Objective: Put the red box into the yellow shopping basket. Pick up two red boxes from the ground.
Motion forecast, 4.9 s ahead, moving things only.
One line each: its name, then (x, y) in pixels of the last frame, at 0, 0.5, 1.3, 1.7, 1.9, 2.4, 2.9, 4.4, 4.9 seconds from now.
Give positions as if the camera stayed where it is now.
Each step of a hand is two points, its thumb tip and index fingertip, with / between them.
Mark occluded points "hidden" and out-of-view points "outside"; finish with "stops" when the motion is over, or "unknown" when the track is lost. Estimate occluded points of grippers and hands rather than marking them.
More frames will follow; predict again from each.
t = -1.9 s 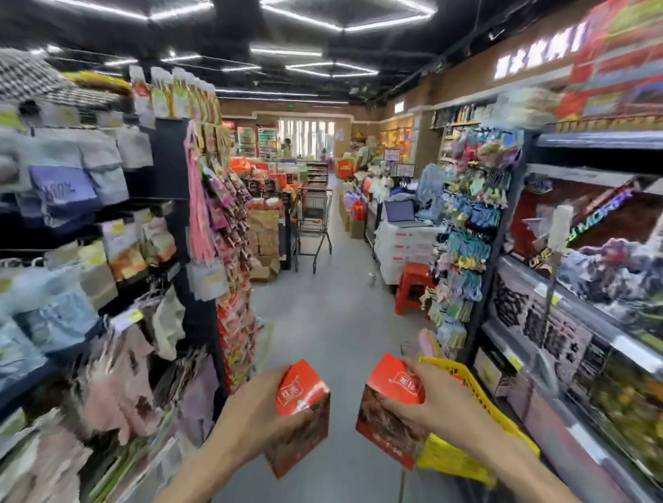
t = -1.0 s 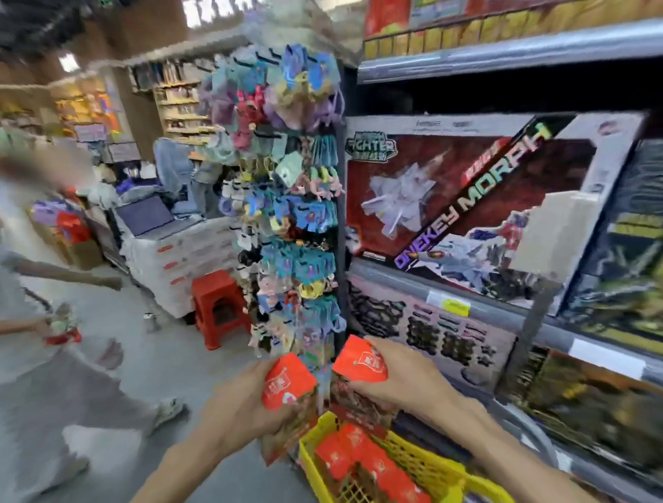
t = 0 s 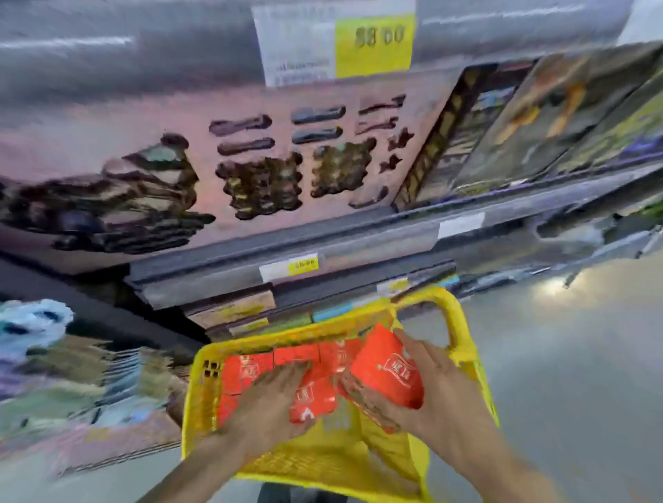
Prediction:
red box: (313, 396) (306, 401) (296, 403) (296, 404) (296, 404) (300, 423) hidden hidden hidden
red box: (383, 375) (345, 391) (325, 394) (328, 396) (328, 399) (336, 414) hidden hidden hidden
left hand: (316, 422)/(310, 362) (294, 438)/(299, 391) (292, 427)/(298, 382) (291, 424)/(294, 382) (291, 426)/(294, 382) (319, 415)/(323, 366) outside outside outside
right hand: (366, 397)/(392, 328) (337, 418)/(355, 353) (331, 417)/(322, 371) (339, 415)/(324, 375) (344, 407)/(331, 379) (358, 420)/(359, 376) unknown

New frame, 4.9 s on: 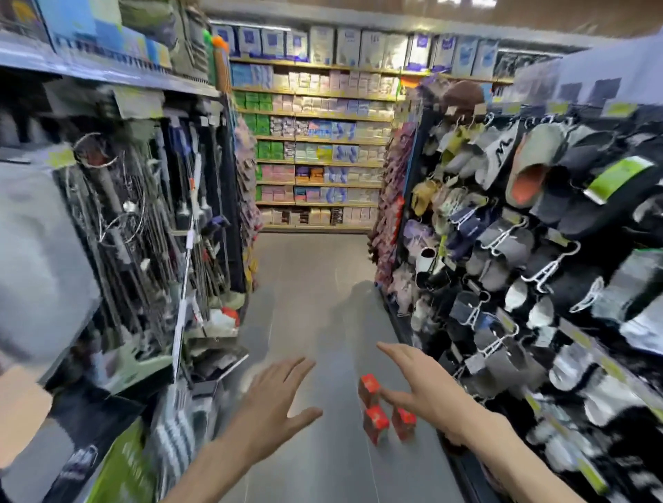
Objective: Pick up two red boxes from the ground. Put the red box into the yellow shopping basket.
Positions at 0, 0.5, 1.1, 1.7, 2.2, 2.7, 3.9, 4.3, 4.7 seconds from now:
red box: (369, 389) (369, 389) (369, 389) (369, 389) (370, 387) (356, 381) (413, 296) (449, 287) (521, 384)
red box: (376, 423) (376, 423) (376, 423) (376, 423) (376, 423) (374, 422) (442, 331) (461, 344) outside
left hand: (321, 408)/(314, 361) (326, 280)/(333, 263) (384, 287)/(397, 276) (368, 368)/(381, 360) (363, 387)/(376, 379) (355, 381)/(364, 374) (406, 291)/(426, 289) (436, 278)/(472, 278) (505, 363)/(578, 386)
right hand: (377, 388)/(380, 340) (359, 280)/(374, 261) (410, 287)/(425, 281) (399, 358)/(409, 355) (381, 386)/(392, 385) (370, 406)/(383, 401) (421, 297)/(451, 296) (437, 284)/(483, 297) (480, 392)/(555, 452)

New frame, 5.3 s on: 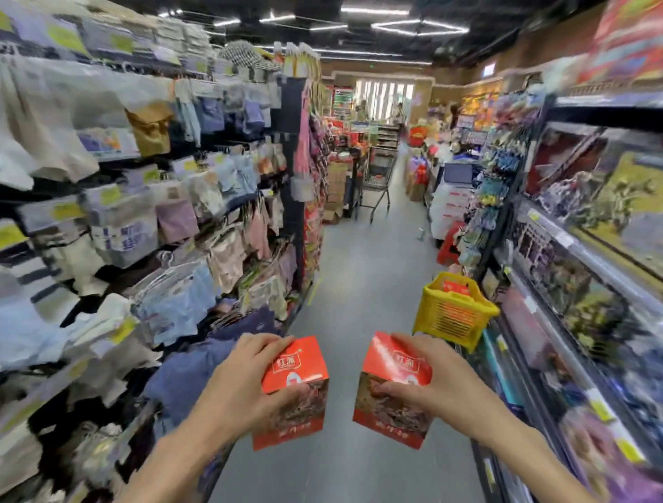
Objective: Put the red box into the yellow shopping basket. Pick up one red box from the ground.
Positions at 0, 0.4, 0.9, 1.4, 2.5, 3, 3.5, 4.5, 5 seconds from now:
red box: (291, 392) (338, 266) (364, 214) (401, 196) (475, 257) (469, 275) (470, 274) hidden hidden
red box: (395, 389) (398, 270) (403, 217) (423, 198) (476, 250) (463, 271) (470, 285) hidden hidden
left hand: (305, 387)/(292, 335) (348, 261)/(346, 245) (369, 213)/(371, 204) (403, 196)/(411, 192) (468, 255)/(481, 260) (462, 275)/(476, 277) (463, 274)/(476, 275) (459, 217)/(474, 220) (432, 222)/(443, 224)
right hand: (384, 385)/(393, 331) (391, 261)/(409, 243) (398, 209)/(413, 203) (419, 192)/(436, 189) (467, 242)/(484, 252) (457, 264)/(472, 273) (465, 281)/(482, 284) (459, 215)/(470, 223) (415, 213)/(420, 212)

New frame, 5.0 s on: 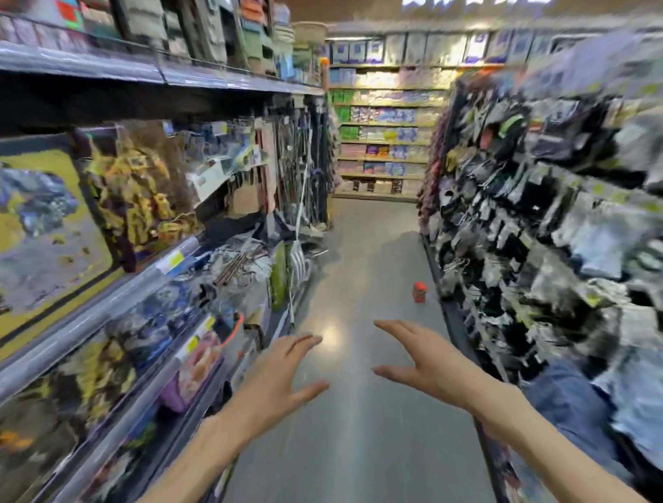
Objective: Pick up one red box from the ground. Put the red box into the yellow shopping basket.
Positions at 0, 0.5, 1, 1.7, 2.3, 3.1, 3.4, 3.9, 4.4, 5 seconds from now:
red box: (420, 292) (420, 292) (420, 292) (420, 292) (420, 292) (420, 292) (420, 292) (418, 291) (427, 245) (434, 189)
left hand: (329, 383)/(321, 339) (368, 271)/(364, 251) (365, 209)/(365, 197) (373, 176)/(375, 169) (410, 173)/(417, 168) (421, 226)/(427, 225) (410, 253)/(416, 252) (401, 266)/(408, 265) (417, 231)/(426, 229) (430, 183)/(441, 179)
right hand: (376, 366)/(376, 318) (406, 263)/(408, 240) (390, 205)/(395, 194) (391, 173)/(397, 168) (421, 169)/(431, 166) (429, 230)/(437, 231) (418, 265)/(426, 267) (414, 283)/(424, 285) (423, 235)/(436, 237) (426, 176)/(439, 177)

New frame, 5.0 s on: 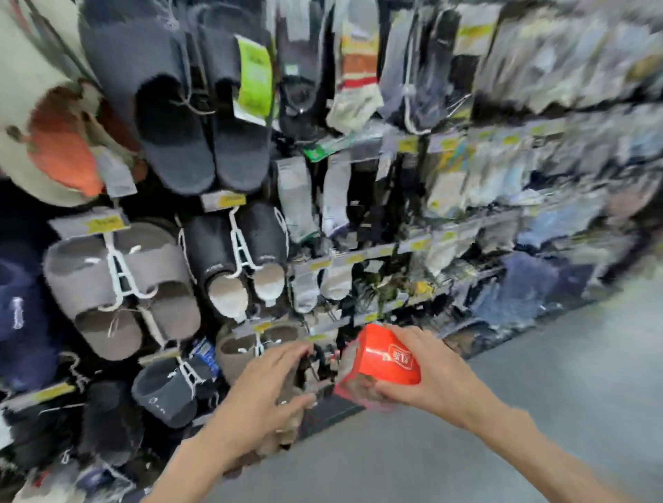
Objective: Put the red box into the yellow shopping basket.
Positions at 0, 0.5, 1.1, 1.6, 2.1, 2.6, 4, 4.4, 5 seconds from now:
red box: (377, 365) outside outside outside outside outside outside outside outside
left hand: (314, 397)/(311, 345) (625, 321)/(623, 274) outside outside outside outside unknown
right hand: (375, 388)/(382, 326) outside outside outside outside outside outside outside outside

